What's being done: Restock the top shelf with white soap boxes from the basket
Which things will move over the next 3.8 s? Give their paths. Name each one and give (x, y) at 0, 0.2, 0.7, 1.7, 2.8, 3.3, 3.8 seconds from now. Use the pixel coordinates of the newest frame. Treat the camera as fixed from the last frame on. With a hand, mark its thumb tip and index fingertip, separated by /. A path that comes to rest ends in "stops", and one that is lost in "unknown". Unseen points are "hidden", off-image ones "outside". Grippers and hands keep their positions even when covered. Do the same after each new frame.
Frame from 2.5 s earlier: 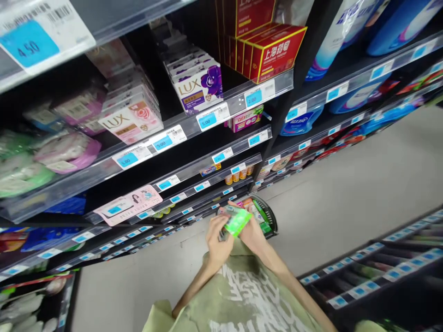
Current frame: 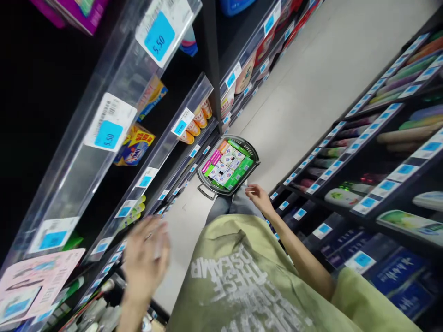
white soap box with green trim: hidden hidden hidden (211, 188) (220, 204) (221, 209) (215, 253)
white soap box with blue trim: hidden hidden hidden (222, 159) (226, 168) (232, 166) (228, 237)
right hand: (245, 191)/(247, 187) (236, 180)/(243, 170) (220, 167)/(224, 153) (217, 185)/(215, 181) (229, 173)/(225, 174) (233, 172)/(233, 165) (236, 252)/(224, 227)

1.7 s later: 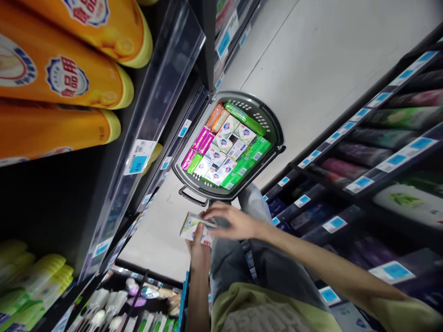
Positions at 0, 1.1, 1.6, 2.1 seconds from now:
white soap box with green trim: (197, 229) (217, 246) (222, 274) hidden
white soap box with blue trim: (216, 157) (221, 161) (238, 174) hidden
left hand: (203, 221)/(200, 213) (221, 240)/(214, 233) (222, 274)/(214, 246) unknown
right hand: (209, 224)/(204, 211) (227, 168)/(219, 170) (240, 188)/(239, 167) unknown

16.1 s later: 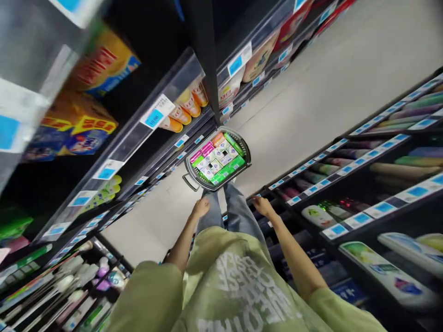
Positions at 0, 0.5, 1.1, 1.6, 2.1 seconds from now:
left hand: (210, 203)/(211, 199) (212, 170)/(203, 173) (210, 171)/(204, 167) (208, 170)/(205, 164) (210, 181)/(208, 173)
right hand: (253, 200)/(250, 200) (230, 181)/(230, 182) (228, 180)/(228, 182) (226, 179)/(226, 181) (227, 159)/(224, 156)

